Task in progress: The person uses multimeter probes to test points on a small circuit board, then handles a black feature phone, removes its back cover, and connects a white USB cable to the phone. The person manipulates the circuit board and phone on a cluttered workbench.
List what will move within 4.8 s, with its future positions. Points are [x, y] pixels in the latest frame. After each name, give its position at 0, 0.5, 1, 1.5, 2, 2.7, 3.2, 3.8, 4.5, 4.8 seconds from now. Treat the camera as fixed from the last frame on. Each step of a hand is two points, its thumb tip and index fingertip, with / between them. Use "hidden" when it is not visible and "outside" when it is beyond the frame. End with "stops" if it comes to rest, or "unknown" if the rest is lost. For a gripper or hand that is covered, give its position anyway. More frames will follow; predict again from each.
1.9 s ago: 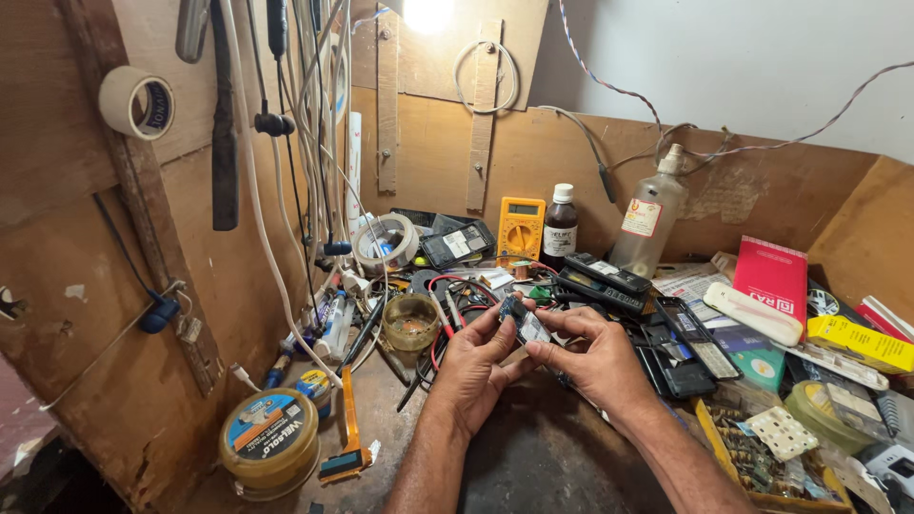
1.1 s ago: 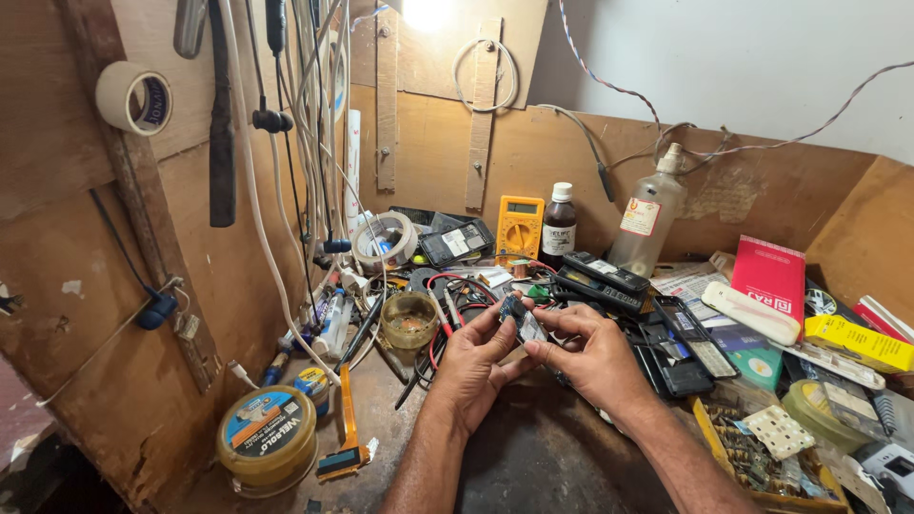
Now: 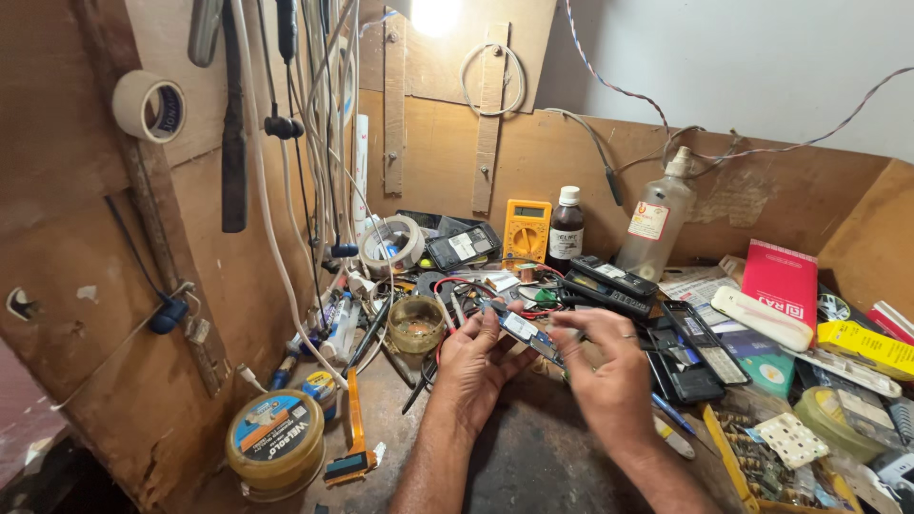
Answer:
left hand: [486, 309]/[507, 307] [495, 312]/[513, 310] [496, 317]/[508, 310] [511, 320]/[512, 307] [513, 323]/[515, 311] [516, 322]/[509, 297] [512, 323]/[506, 297] [495, 317]/[504, 306] [485, 315]/[506, 307] [484, 314]/[506, 308]
right hand: [554, 333]/[558, 318] [530, 351]/[526, 329] [528, 348]/[528, 331] [523, 343]/[526, 331] [526, 342]/[526, 332] [525, 343]/[529, 324] [524, 337]/[527, 326] [529, 348]/[533, 333] [532, 351]/[553, 304] [531, 355]/[548, 307]

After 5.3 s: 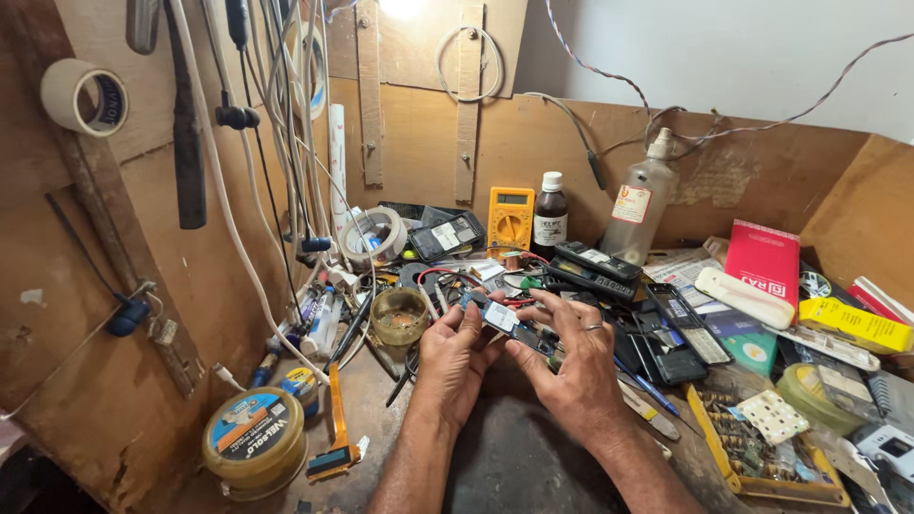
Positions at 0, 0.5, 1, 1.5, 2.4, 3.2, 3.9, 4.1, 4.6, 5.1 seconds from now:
blue phone circuit board: [510, 323] [517, 335] [523, 346] [528, 351] [538, 348] [512, 333] [521, 339] [525, 334] [528, 341] [537, 342]
white and teal toothbrush: [658, 450] hidden hidden hidden hidden [611, 380] [633, 405] [639, 412] stops
left hand: [470, 303]/[485, 292] [475, 304]/[504, 304] [492, 312]/[509, 300] [517, 329]/[512, 299] [519, 328]/[517, 302] [493, 323]/[474, 289] [501, 326]/[489, 299] [504, 327]/[490, 305] [511, 329]/[506, 308] [518, 328]/[521, 312]
right hand: [509, 347]/[531, 292] [547, 315]/[552, 307] [539, 331]/[534, 338] [543, 326]/[536, 334] [550, 327]/[542, 328] [580, 380]/[596, 358] [527, 354]/[550, 313] [515, 361]/[535, 316] [526, 364]/[542, 329] [523, 362]/[549, 339]

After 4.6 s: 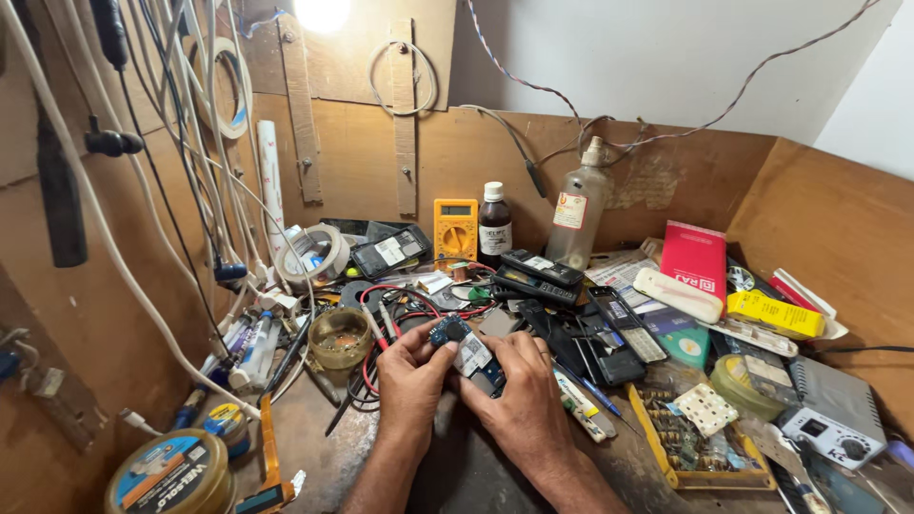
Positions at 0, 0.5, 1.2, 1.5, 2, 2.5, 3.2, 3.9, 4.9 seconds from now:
blue phone circuit board: [470, 356] [478, 356] [482, 350] [476, 346] [483, 349] [495, 360] [487, 351] [471, 338] [497, 346]
black phone front housing with keypad: [627, 324] [627, 324] [627, 324] [627, 324] [627, 324] [627, 324] [640, 329] [602, 276] [446, 340]
left hand: [454, 344]/[449, 322] [458, 343]/[462, 326] [465, 337]/[475, 331] [467, 341]/[485, 333] [455, 325]/[473, 331] [495, 260]/[494, 254] [619, 310]/[584, 293] [577, 271]/[580, 275] [423, 321]/[431, 297]
right hand: [467, 380]/[482, 343] [463, 378]/[490, 352] [473, 372]/[488, 350] [469, 374]/[480, 350] [471, 370]/[492, 348] [476, 378]/[493, 348] [472, 383]/[494, 350] [479, 375]/[497, 358] [486, 366]/[511, 342]

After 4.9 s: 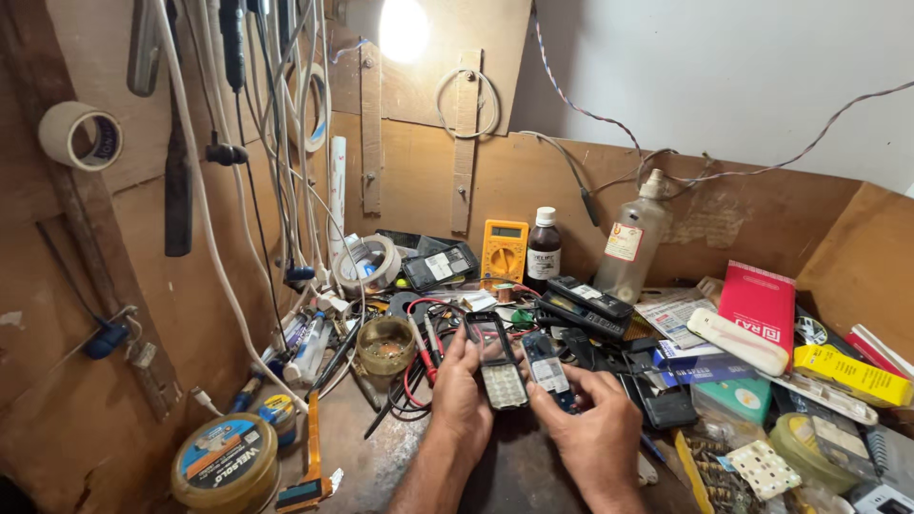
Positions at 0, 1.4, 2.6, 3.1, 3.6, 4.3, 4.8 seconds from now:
blue phone circuit board: [547, 371] [501, 354] [498, 355] [500, 363] [493, 365] [500, 371] [507, 375]
black phone front housing with keypad: [496, 360] [494, 363] [491, 361] [496, 367] [491, 369] [497, 374] [505, 378]
left hand: [474, 339]/[483, 316] [479, 353]/[478, 320] [477, 349]/[483, 323] [479, 347]/[465, 321] [481, 350]/[458, 321] [500, 362]/[474, 319] [503, 366]/[479, 319]
right hand: [535, 390]/[561, 369] [487, 371]/[510, 356] [484, 370]/[505, 356] [547, 351]/[547, 344] [534, 387]/[526, 374] [539, 377]/[534, 379] [544, 372]/[538, 375]

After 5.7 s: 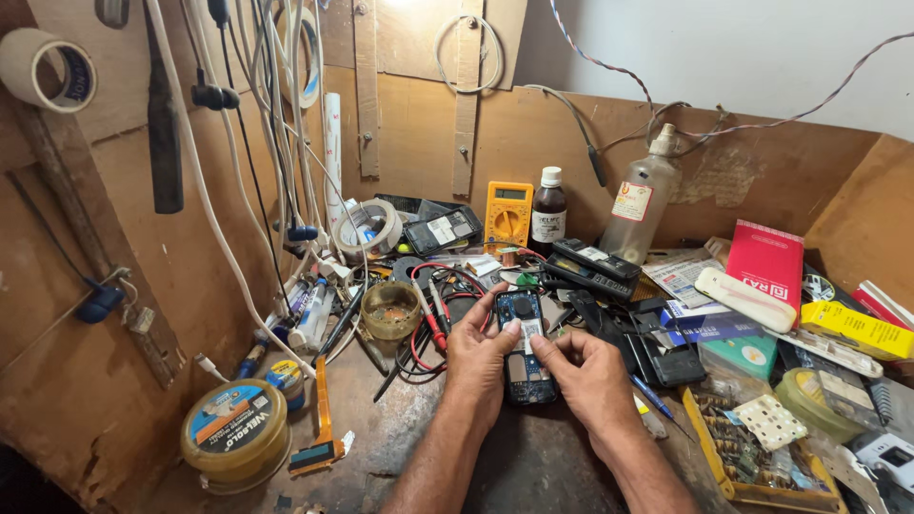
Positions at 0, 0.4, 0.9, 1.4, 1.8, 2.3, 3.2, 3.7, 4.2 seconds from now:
blue phone circuit board: [524, 346] [535, 340] [535, 343] [535, 342] [515, 331] [510, 330] [509, 331] [530, 347] [526, 349]
black phone front housing with keypad: [524, 348] [535, 343] [535, 346] [535, 345] [515, 334] [510, 333] [509, 334] [530, 350] [526, 352]
left hand: [521, 325]/[508, 284] [529, 332]/[526, 319] [528, 334]/[527, 315] [532, 336]/[533, 311] [514, 324]/[504, 308] [510, 320]/[495, 301] [504, 322]/[476, 283] [521, 336]/[506, 286] [520, 337]/[502, 285]
right hand: [536, 342]/[541, 361] [547, 337]/[542, 346] [553, 333]/[543, 339] [546, 340]/[548, 345] [565, 324]/[545, 336] [537, 348]/[536, 345] stops

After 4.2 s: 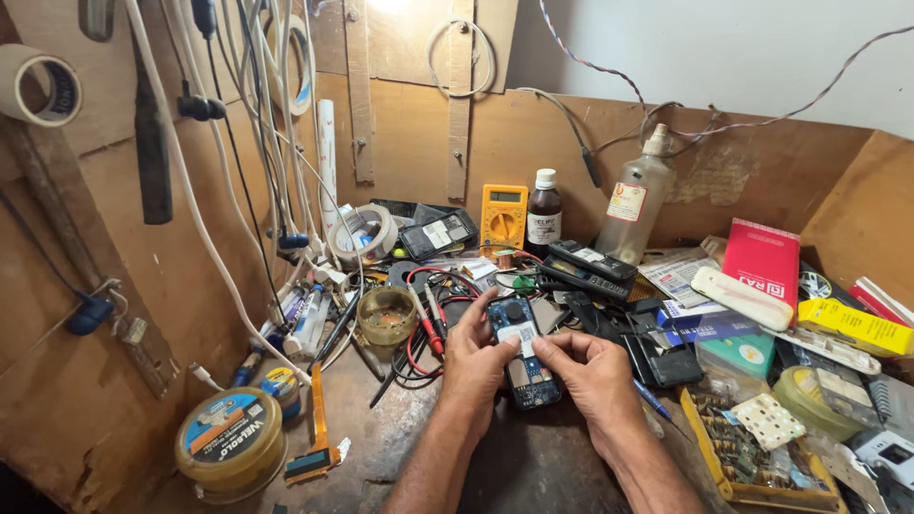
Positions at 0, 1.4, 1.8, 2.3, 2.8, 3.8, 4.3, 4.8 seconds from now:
left hand: [516, 340]/[497, 288] [529, 346]/[530, 328] [524, 343]/[523, 330] [525, 342]/[501, 314] [528, 343]/[506, 308] [513, 334]/[498, 301] [518, 337]/[500, 298] [524, 341]/[514, 301]
right hand: [538, 346]/[535, 349] [544, 345]/[545, 343] [560, 329]/[545, 335] [547, 341]/[543, 339] [546, 340]/[543, 342] [543, 342]/[540, 347] [539, 351]/[537, 349] [541, 341]/[539, 354]

